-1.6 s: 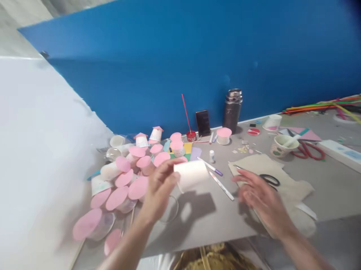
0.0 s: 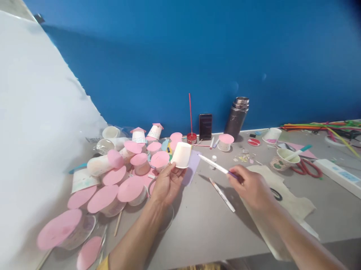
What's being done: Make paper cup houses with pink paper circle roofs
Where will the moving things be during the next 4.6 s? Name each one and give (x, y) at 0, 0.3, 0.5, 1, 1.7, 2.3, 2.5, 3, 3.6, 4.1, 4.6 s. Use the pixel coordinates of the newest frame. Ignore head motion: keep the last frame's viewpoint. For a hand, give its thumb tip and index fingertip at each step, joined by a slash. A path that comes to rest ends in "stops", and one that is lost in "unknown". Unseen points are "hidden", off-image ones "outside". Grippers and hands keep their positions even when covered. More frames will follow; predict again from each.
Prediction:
plain white paper cup: (182, 155) (186, 159) (187, 158) (186, 158) (206, 208) (208, 214) stops
white marker with purple end: (215, 166) (228, 173) (226, 177) (197, 176) (197, 176) (200, 174) (200, 172) (193, 167) (192, 167) (193, 170) (187, 165)
purple marker cap: (235, 176) (258, 177) (252, 172) (231, 177) (233, 180) (229, 182) (229, 181) (229, 179) (218, 172) (213, 174) (215, 174)
left hand: (177, 162)/(173, 161) (178, 163)/(177, 159) (178, 163)/(177, 160) (179, 163)/(177, 163) (202, 189)/(200, 195) (193, 179)/(193, 179) (195, 177)/(194, 178) (198, 166)/(195, 167) (198, 166)/(194, 167) (202, 169)/(198, 170) (194, 163)/(192, 166)
right hand: (228, 175)/(228, 178) (247, 175)/(251, 175) (246, 171)/(243, 169) (224, 178)/(223, 178) (229, 184)/(227, 179) (230, 187)/(230, 188) (233, 185)/(233, 186) (230, 182)/(228, 183) (218, 175)/(219, 171) (213, 177)/(215, 174) (216, 177)/(215, 176)

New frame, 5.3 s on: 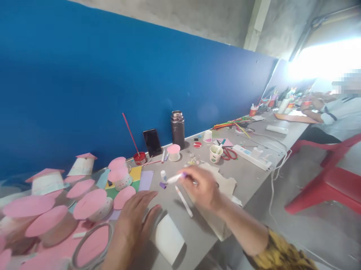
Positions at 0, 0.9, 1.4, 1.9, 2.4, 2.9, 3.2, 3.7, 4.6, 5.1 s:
plain white paper cup: (168, 238) (168, 238) (168, 238) (168, 238) (168, 238) (168, 238) (168, 238) (168, 238) (168, 238) (163, 231)
white marker with purple end: (176, 178) (251, 148) (256, 150) (237, 180) (215, 196) (215, 182) (223, 162) (248, 140) (234, 174) (199, 189)
patterned paper cup with teal marker: (215, 154) (215, 151) (224, 160) (212, 193) (207, 204) (210, 199) (202, 188) (205, 154) stops
left hand: (155, 206)/(157, 197) (222, 159)/(214, 149) (228, 166)/(221, 153) (216, 206)/(208, 178) (210, 218)/(204, 189) (210, 212)/(207, 185) (208, 199)/(203, 179) (212, 159)/(206, 150) (167, 199)/(150, 202) (152, 235)/(149, 258)
right hand: (183, 175)/(180, 173) (258, 144)/(253, 145) (269, 148)/(263, 147) (245, 180)/(241, 174) (221, 195)/(213, 194) (217, 176)/(220, 179) (235, 151)/(233, 158) (261, 135)/(258, 143) (239, 166)/(238, 171) (205, 183)/(203, 184)

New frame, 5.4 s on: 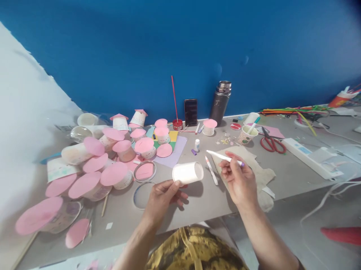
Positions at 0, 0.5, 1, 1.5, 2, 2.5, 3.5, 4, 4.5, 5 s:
plain white paper cup: (188, 173) (186, 174) (173, 186) (151, 175) (147, 177) (146, 178) (144, 179) (146, 177) stops
white marker with purple end: (224, 157) (209, 155) (196, 157) (208, 168) (200, 189) (197, 185) (195, 189) (197, 183) (197, 185) (203, 183)
left hand: (183, 181)/(187, 189) (192, 186)/(194, 190) (181, 195)/(189, 181) (162, 179)/(171, 175) (163, 180)/(170, 176) (164, 182)/(170, 174) (164, 181)/(170, 176) (164, 182)/(170, 174) (164, 182)/(169, 170) (163, 181)/(170, 176)
right hand: (232, 159)/(227, 154) (202, 173)/(209, 154) (195, 180)/(194, 156) (215, 171)/(208, 165) (196, 193)/(192, 187) (195, 189)/(191, 186) (192, 191)/(188, 190) (194, 187)/(192, 184) (193, 187)/(191, 185) (198, 187)/(197, 182)

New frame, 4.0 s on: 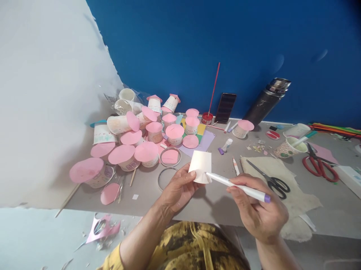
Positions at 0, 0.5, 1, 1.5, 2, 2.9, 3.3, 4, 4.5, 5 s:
white marker with purple end: (237, 186) (238, 188) (244, 188) (245, 190) (243, 189) (244, 196) (248, 190) (236, 196) (244, 187) (242, 187)
right hand: (232, 189)/(233, 185) (231, 189)/(232, 186) (235, 190)/(237, 185) (237, 192)/(240, 187) (235, 190)/(237, 185) (239, 197)/(238, 192) (240, 192)/(241, 188) (231, 195)/(229, 193) (237, 191)/(236, 187) (236, 190)/(235, 186)

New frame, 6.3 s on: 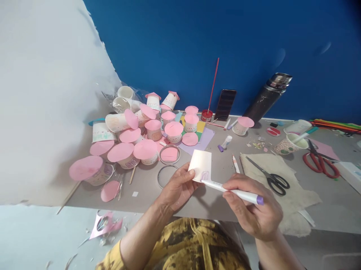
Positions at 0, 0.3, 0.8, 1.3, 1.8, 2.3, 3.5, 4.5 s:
white marker with purple end: (232, 191) (234, 185) (235, 185) (231, 189) (240, 184) (241, 183) (245, 185) (245, 188)
right hand: (227, 192)/(225, 192) (228, 188)/(226, 187) (229, 186)/(228, 183) (226, 190)/(224, 189) (231, 184)/(232, 181) (233, 184)/(234, 181) (237, 186)/(239, 181) (238, 187)/(238, 183)

